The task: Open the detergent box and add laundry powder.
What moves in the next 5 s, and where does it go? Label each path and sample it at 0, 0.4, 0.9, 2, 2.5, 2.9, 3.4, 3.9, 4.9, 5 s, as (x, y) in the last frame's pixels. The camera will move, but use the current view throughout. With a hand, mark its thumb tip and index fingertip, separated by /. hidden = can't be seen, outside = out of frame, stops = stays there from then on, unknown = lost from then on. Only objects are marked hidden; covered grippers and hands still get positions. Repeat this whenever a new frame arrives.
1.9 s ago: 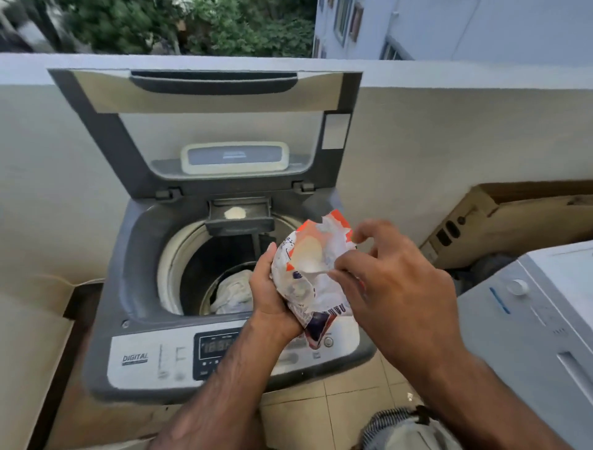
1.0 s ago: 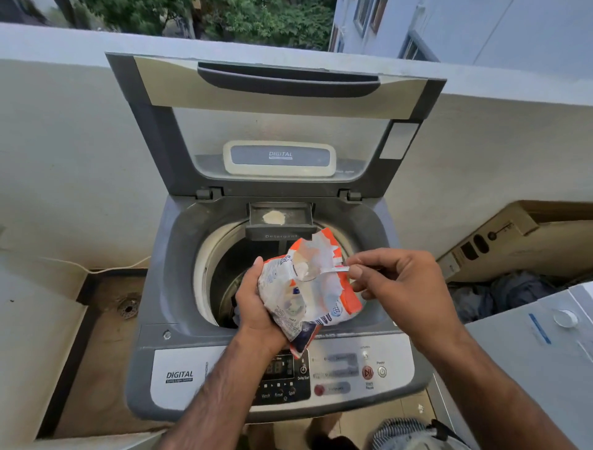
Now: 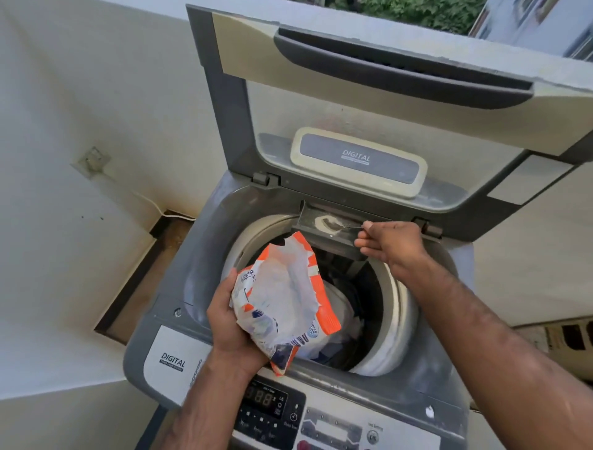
white and orange detergent packet: (285, 299) (285, 301) (297, 290) (348, 276) outside hidden hidden hidden hidden hidden
left hand: (238, 272)/(274, 268) (239, 273)/(272, 270) (254, 263)/(291, 258) (315, 244)/(361, 251) (528, 344)/(582, 392) outside unknown
right hand: (364, 223)/(363, 230) (366, 219)/(362, 225) (378, 213)/(373, 217) (306, 310)/(350, 256) (557, 432)/(589, 403) outside unknown

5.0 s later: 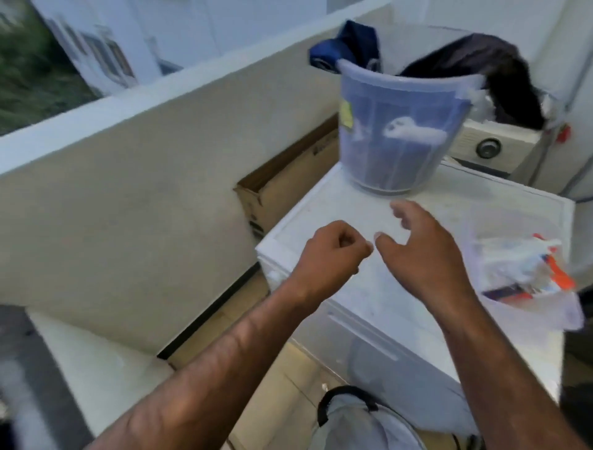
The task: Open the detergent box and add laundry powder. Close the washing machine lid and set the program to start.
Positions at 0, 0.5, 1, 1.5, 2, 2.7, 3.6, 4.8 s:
left hand: (369, 241)/(364, 249) outside outside outside outside outside outside outside
right hand: (377, 229)/(391, 199) outside outside outside outside outside outside outside

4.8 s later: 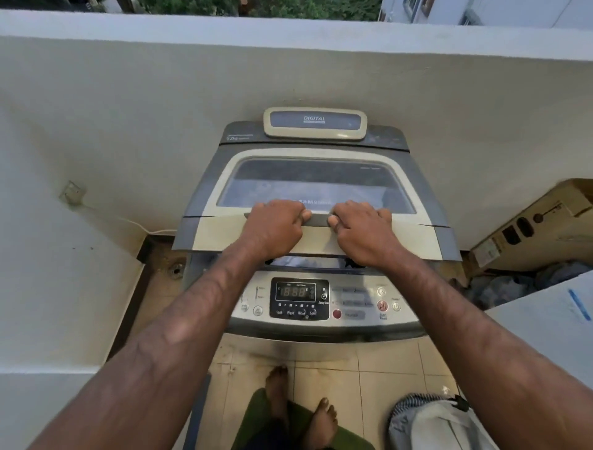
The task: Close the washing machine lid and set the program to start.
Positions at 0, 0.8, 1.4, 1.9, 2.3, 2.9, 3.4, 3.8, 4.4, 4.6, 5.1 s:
left hand: (304, 207)/(298, 223) (313, 244)/(306, 232) (270, 324)/(284, 228) (272, 326)/(288, 228) (271, 325)/(288, 228) (267, 318)/(281, 227) stops
right hand: (333, 214)/(334, 224) (328, 238)/(327, 236) (400, 334)/(406, 292) (413, 353)/(402, 306) (361, 364)/(367, 305) (331, 366)/(340, 307) (339, 358)/(338, 308) (339, 358)/(338, 310) (339, 364)/(339, 307) (337, 362)/(340, 308) (339, 352)/(337, 305)

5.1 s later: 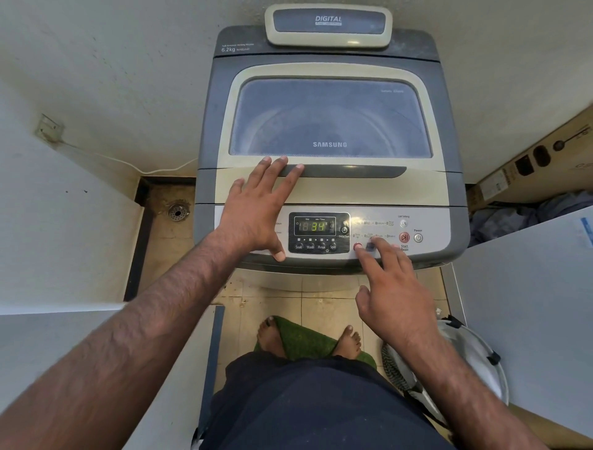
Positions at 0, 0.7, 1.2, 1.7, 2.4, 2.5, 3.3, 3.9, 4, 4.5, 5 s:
left hand: (286, 254)/(298, 159) (286, 254)/(298, 159) (286, 254)/(298, 159) (287, 252)/(298, 158) (288, 254)/(298, 159) (287, 255)/(298, 159) (298, 172)/(320, 183) (291, 199)/(311, 188) stops
right hand: (361, 282)/(359, 238) (356, 282)/(358, 237) (355, 288)/(358, 238) (356, 287)/(359, 237) (359, 289)/(360, 237) (360, 295)/(362, 237) (359, 208)/(341, 200) (340, 199)/(319, 189) stops

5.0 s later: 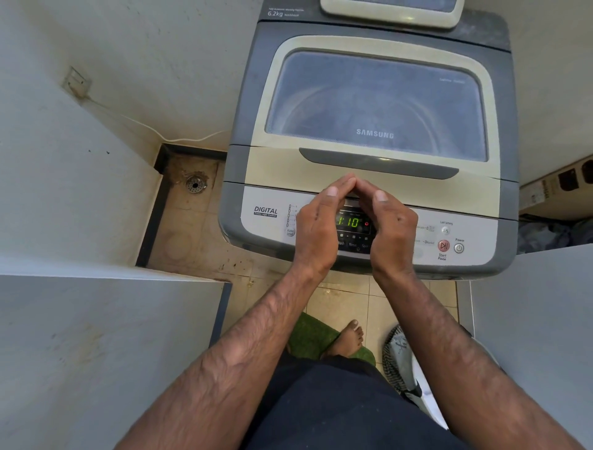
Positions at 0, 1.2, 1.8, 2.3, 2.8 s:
left hand: (333, 188)/(352, 177) (343, 187)/(370, 192) (343, 190)/(367, 203) (345, 189)/(368, 207) (356, 194)/(371, 200)
right hand: (380, 196)/(359, 182) (447, 281)/(434, 276) (427, 289)/(433, 304) (420, 314)/(428, 322) (411, 313)/(420, 321)

